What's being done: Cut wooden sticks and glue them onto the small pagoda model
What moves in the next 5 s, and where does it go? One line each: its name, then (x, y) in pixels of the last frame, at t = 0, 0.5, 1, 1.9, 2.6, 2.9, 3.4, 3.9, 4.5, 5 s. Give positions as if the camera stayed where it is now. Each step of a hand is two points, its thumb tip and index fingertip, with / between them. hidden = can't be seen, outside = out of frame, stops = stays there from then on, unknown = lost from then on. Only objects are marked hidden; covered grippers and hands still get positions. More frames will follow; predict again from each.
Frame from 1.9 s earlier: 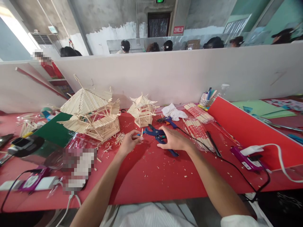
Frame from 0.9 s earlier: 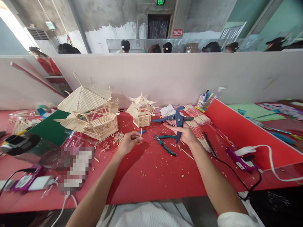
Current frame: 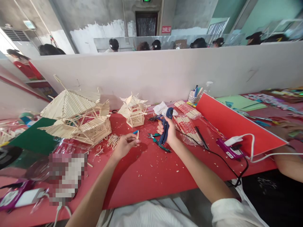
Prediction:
blue pipe cutter: (166, 124) (162, 127) (155, 131) (156, 128) (156, 127) (155, 128) (155, 127) (156, 127) (157, 127) (159, 126)
short wooden stick: (138, 135) (153, 151) (146, 143) (140, 136) (138, 134) (139, 135) (141, 137) (140, 135) (142, 138) (136, 134)
left hand: (141, 141)/(137, 140) (154, 156)/(153, 155) (150, 150)/(146, 148) (144, 142)/(141, 141) (141, 140)/(139, 139) (142, 140)/(140, 140) (143, 142)/(141, 141) (142, 140)/(140, 141) (144, 143)/(143, 143) (139, 138)/(136, 138)
right hand: (165, 116)/(162, 119) (167, 117)/(159, 122) (158, 122)/(151, 126) (164, 121)/(151, 125) (164, 120)/(151, 127) (164, 120)/(150, 127) (163, 120)/(149, 128) (163, 121)/(151, 126) (164, 119)/(152, 128) (166, 119)/(154, 124)

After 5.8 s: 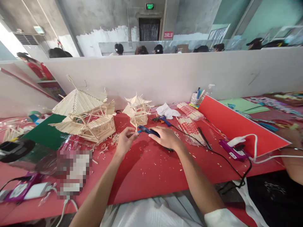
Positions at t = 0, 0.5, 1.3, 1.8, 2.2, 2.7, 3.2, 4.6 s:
blue pipe cutter: (151, 132) (150, 137) (149, 139) (148, 140) (147, 138) (150, 132) (148, 138) (149, 135)
short wooden stick: (136, 129) (141, 133) (140, 134) (140, 135) (139, 133) (141, 130) hidden hidden
left hand: (139, 133)/(135, 132) (144, 138)/(137, 133) (144, 140)/(137, 134) (143, 140)/(137, 134) (141, 139)/(136, 133) (141, 142)/(140, 142) (140, 140)/(145, 134) (140, 139)/(147, 132)
right hand: (149, 135)/(148, 131) (148, 138)/(151, 142) (146, 140)/(153, 146) (145, 140)/(151, 146) (143, 139)/(151, 144) (147, 135)/(152, 135) (145, 141)/(150, 140) (146, 137)/(151, 135)

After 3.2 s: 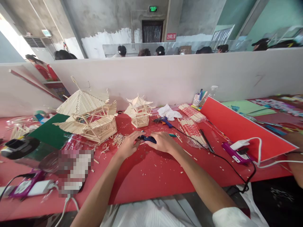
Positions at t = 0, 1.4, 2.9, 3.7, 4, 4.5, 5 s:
blue pipe cutter: (149, 139) (150, 136) (163, 129) (169, 134) stops
left hand: (141, 140)/(146, 134) (141, 140)/(148, 133) (145, 144)/(146, 145) (145, 136)/(145, 136) (144, 136)/(144, 135) (143, 137)/(144, 135) (142, 138)/(142, 140)
right hand: (146, 142)/(151, 140) (147, 138)/(151, 136) (159, 130)/(159, 128) (143, 136)/(144, 137) (143, 137)/(143, 136) (143, 136)/(143, 137) (142, 140)/(142, 137)

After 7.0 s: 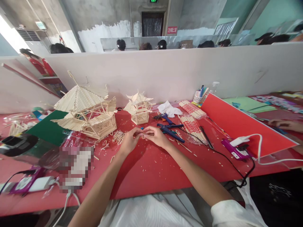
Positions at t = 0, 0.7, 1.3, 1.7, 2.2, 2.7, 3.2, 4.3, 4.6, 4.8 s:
short wooden stick: (143, 132) (145, 131) (149, 131) (149, 131) (147, 132) stops
left hand: (143, 133)/(144, 133) (144, 139)/(146, 131) (138, 140)/(148, 133) (141, 140)/(147, 137) (145, 135)/(147, 129) stops
right hand: (143, 136)/(143, 133) (143, 136)/(145, 130) (147, 130)/(149, 128) (147, 131)/(148, 130) (146, 132)/(148, 129) stops

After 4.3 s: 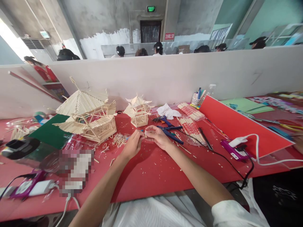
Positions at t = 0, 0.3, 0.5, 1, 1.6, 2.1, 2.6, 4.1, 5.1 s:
small cut wooden stick piece: hidden hidden hidden (148, 136) (147, 135) (147, 135) hidden hidden (143, 147)
left hand: (143, 138)/(144, 139) (143, 139)/(145, 141) (144, 138)/(144, 141) (144, 137)/(144, 140) (144, 136)/(144, 138) (138, 131)/(139, 135) (144, 135)/(143, 137) (146, 137)/(142, 134) (148, 139)/(142, 135)

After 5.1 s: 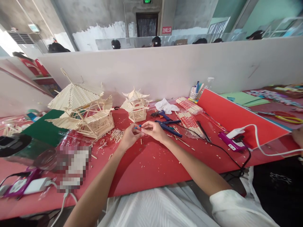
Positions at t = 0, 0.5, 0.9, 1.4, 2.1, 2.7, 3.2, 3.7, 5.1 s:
blue pipe cutter: (168, 127) (168, 127) (168, 127) (168, 127) (168, 127) (164, 125) (164, 123) (151, 129) (151, 132)
right hand: (141, 131)/(142, 128) (142, 129)/(145, 125) (142, 129)/(144, 125) (142, 131)/(142, 127) (142, 132)/(141, 128) (160, 130)/(162, 120) (163, 127)/(163, 120) (152, 132)/(149, 129) (151, 135)/(148, 135)

